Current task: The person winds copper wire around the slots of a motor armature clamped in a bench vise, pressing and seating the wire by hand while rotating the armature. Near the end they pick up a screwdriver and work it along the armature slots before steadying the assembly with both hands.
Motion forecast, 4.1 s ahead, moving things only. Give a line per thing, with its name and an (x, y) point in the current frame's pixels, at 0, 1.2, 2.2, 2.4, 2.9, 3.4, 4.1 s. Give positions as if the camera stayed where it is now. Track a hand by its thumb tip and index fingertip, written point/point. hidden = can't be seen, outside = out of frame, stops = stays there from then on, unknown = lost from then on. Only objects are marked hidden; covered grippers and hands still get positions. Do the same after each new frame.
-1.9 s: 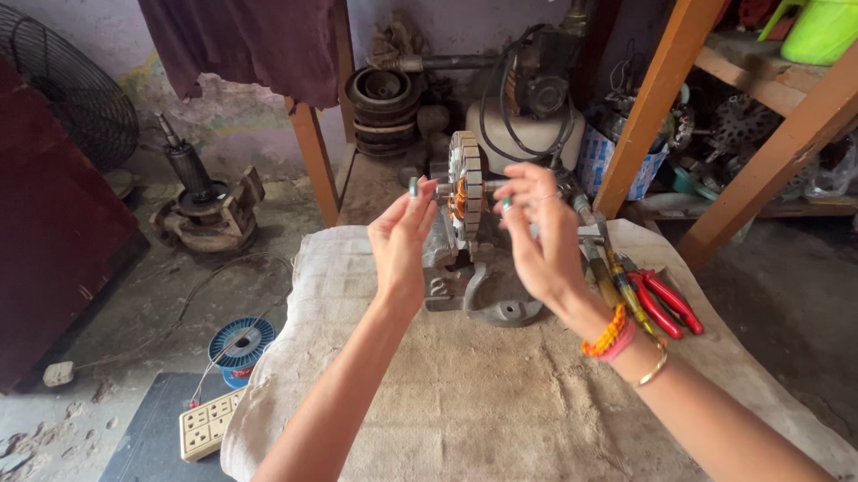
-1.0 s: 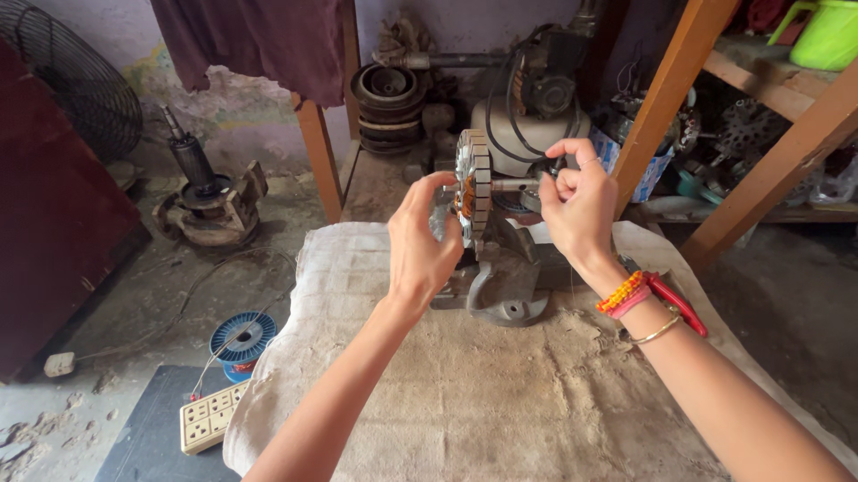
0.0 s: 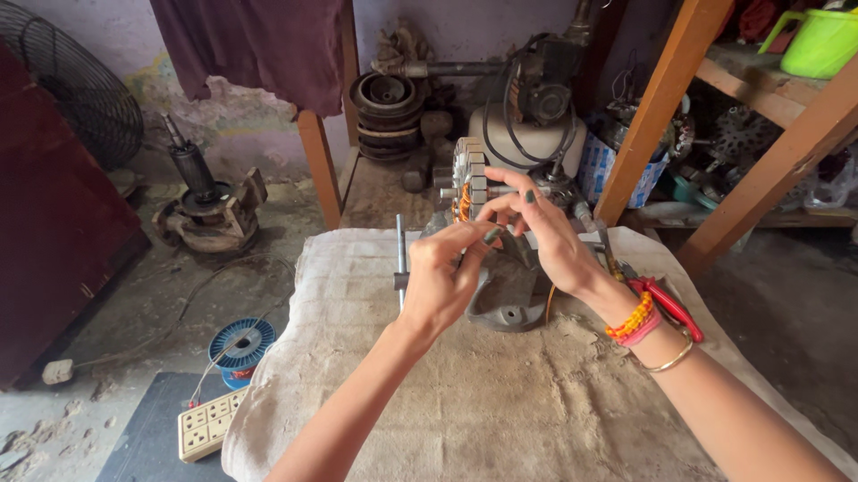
thin copper wire: (491, 228) (464, 202) (460, 206) (461, 205) (488, 227) (458, 204) (471, 184)
left hand: (481, 243)/(494, 228) (448, 187)/(452, 175) (432, 217)/(438, 167) (433, 228)/(443, 192) (477, 243)/(491, 227) (415, 203)/(427, 201) (460, 190)/(461, 167)
right hand: (525, 196)/(481, 192) (522, 163)/(544, 147) (554, 209)/(544, 194) (551, 258)/(539, 239) (538, 199)/(509, 173) (518, 200)/(504, 171) (483, 185)/(489, 167)

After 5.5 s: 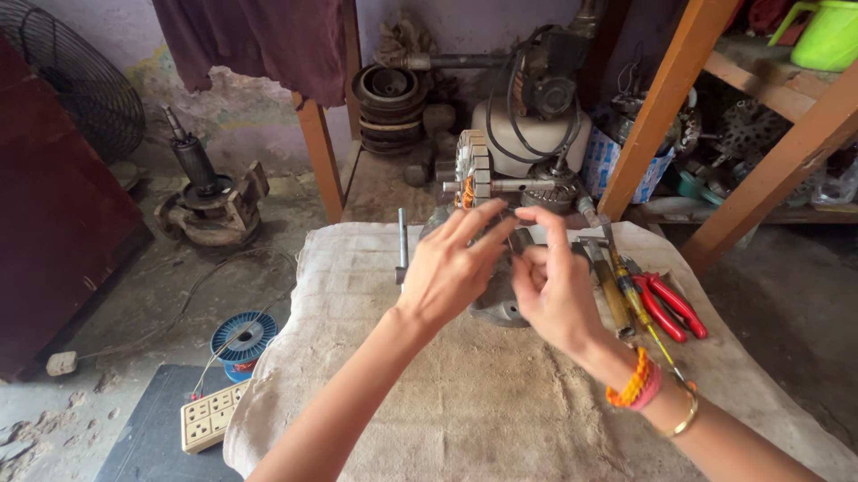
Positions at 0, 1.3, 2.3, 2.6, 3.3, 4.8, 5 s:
thin copper wire: (512, 225) (470, 194) (533, 224) (521, 239) (462, 201) stops
left hand: (488, 250)/(508, 219) (461, 202)/(461, 177) (494, 232)/(515, 206) (501, 262)/(515, 241) (433, 199)/(452, 214) (439, 191)/(437, 162) (446, 191)/(446, 160)
right hand: (519, 263)/(526, 212) (479, 218)/(477, 182) (549, 251)/(555, 222) (529, 273)/(530, 231) (508, 224)/(500, 171) (507, 158)/(531, 138) (525, 162)/(545, 146)

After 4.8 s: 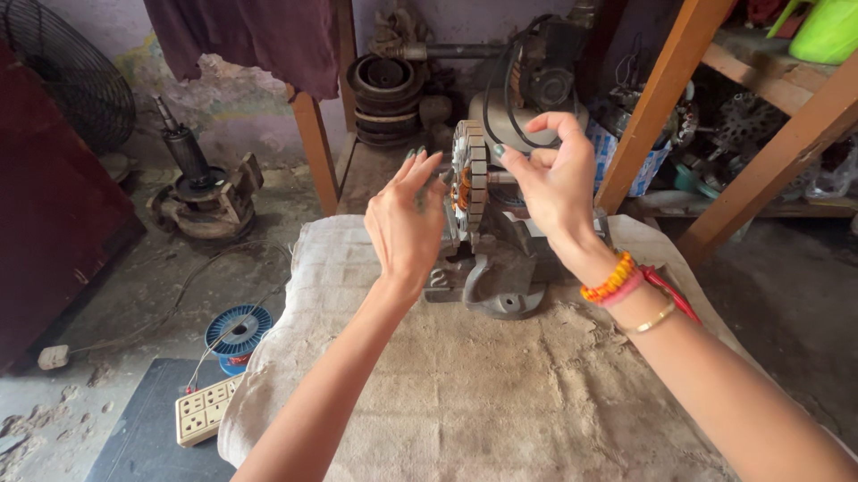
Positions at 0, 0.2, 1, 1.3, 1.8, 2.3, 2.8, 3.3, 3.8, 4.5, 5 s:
thin copper wire: (461, 187) (460, 189) (491, 276) (485, 286) (493, 243) stops
left hand: (436, 183)/(434, 153) (443, 183)/(443, 152) (470, 302)/(488, 272) (471, 312)/(483, 290) (481, 328)/(490, 314) stops
right hand: (505, 150)/(528, 130) (523, 155)/(543, 138) (494, 291)/(503, 271) (499, 289)/(517, 264) (495, 242)/(505, 203) (493, 178)/(489, 159) (490, 177)/(493, 156) (505, 167)/(492, 153) (493, 181)/(494, 157) (497, 180)/(492, 154) (511, 168)/(493, 156)

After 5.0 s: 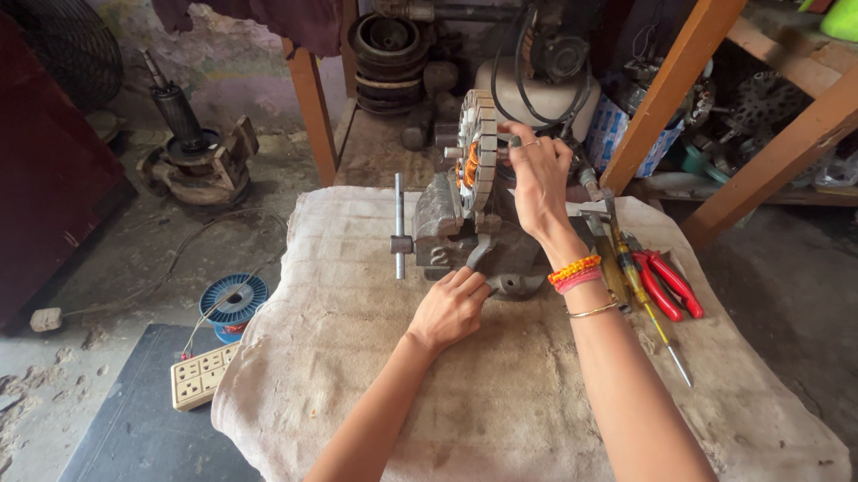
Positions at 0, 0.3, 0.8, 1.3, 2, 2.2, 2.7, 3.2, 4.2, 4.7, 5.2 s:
thin copper wire: (489, 221) (489, 220) (488, 221) (472, 164) stops
left hand: (475, 305)/(482, 294) (474, 306)/(482, 295) (473, 305)/(479, 295) (431, 237)/(436, 198) (463, 160)/(460, 115) (464, 160)/(459, 117) (461, 155)/(460, 121) (463, 153)/(459, 122) (471, 145)/(455, 125) (474, 143)/(452, 122) (462, 135)/(445, 119)
right hand: (517, 142)/(499, 129) (504, 150)/(499, 132) (499, 153)/(499, 135) (506, 146)/(497, 149) (505, 144)/(498, 144) (505, 146)/(499, 142) (505, 154)/(499, 147) (506, 151)/(498, 147) (503, 154)/(498, 143) (513, 142)/(502, 153) (508, 142)/(502, 146)

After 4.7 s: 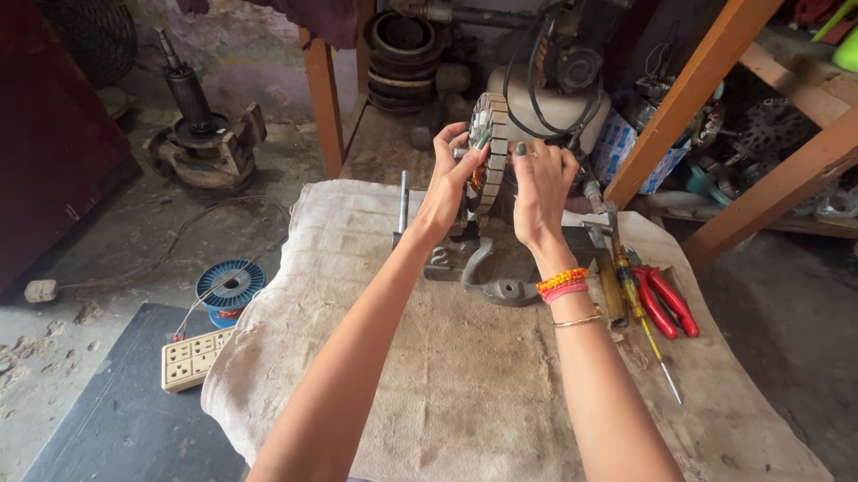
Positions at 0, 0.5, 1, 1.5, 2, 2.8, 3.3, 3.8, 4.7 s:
left hand: (482, 146)/(461, 124) (471, 138)/(455, 121) (476, 144)/(451, 124) (481, 149)/(447, 124) (480, 134)/(443, 123) (483, 147)/(453, 125) (482, 152)/(450, 127) (478, 148)/(454, 131) (474, 143)/(454, 133)

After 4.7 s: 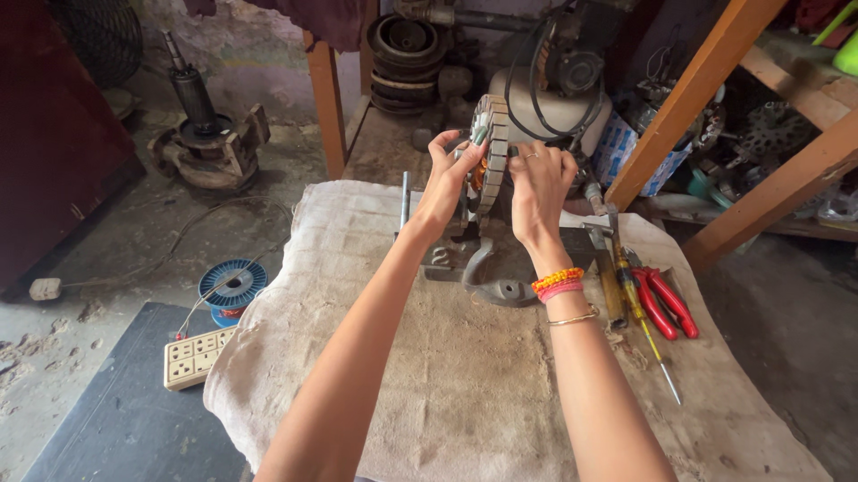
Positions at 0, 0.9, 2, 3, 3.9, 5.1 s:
thin copper wire: (477, 173) (481, 166) (520, 205) (465, 174) (519, 154) (561, 211)
left hand: (475, 145)/(456, 135) (465, 138)/(458, 134) (493, 221)/(517, 205) (425, 177)/(446, 176) (479, 153)/(488, 130) (504, 218)/(541, 191)
right hand: (514, 158)/(509, 155) (521, 161)/(509, 154) (551, 209)/(578, 165) (537, 199)/(527, 138) (554, 151)/(568, 120) (600, 259)/(601, 203)

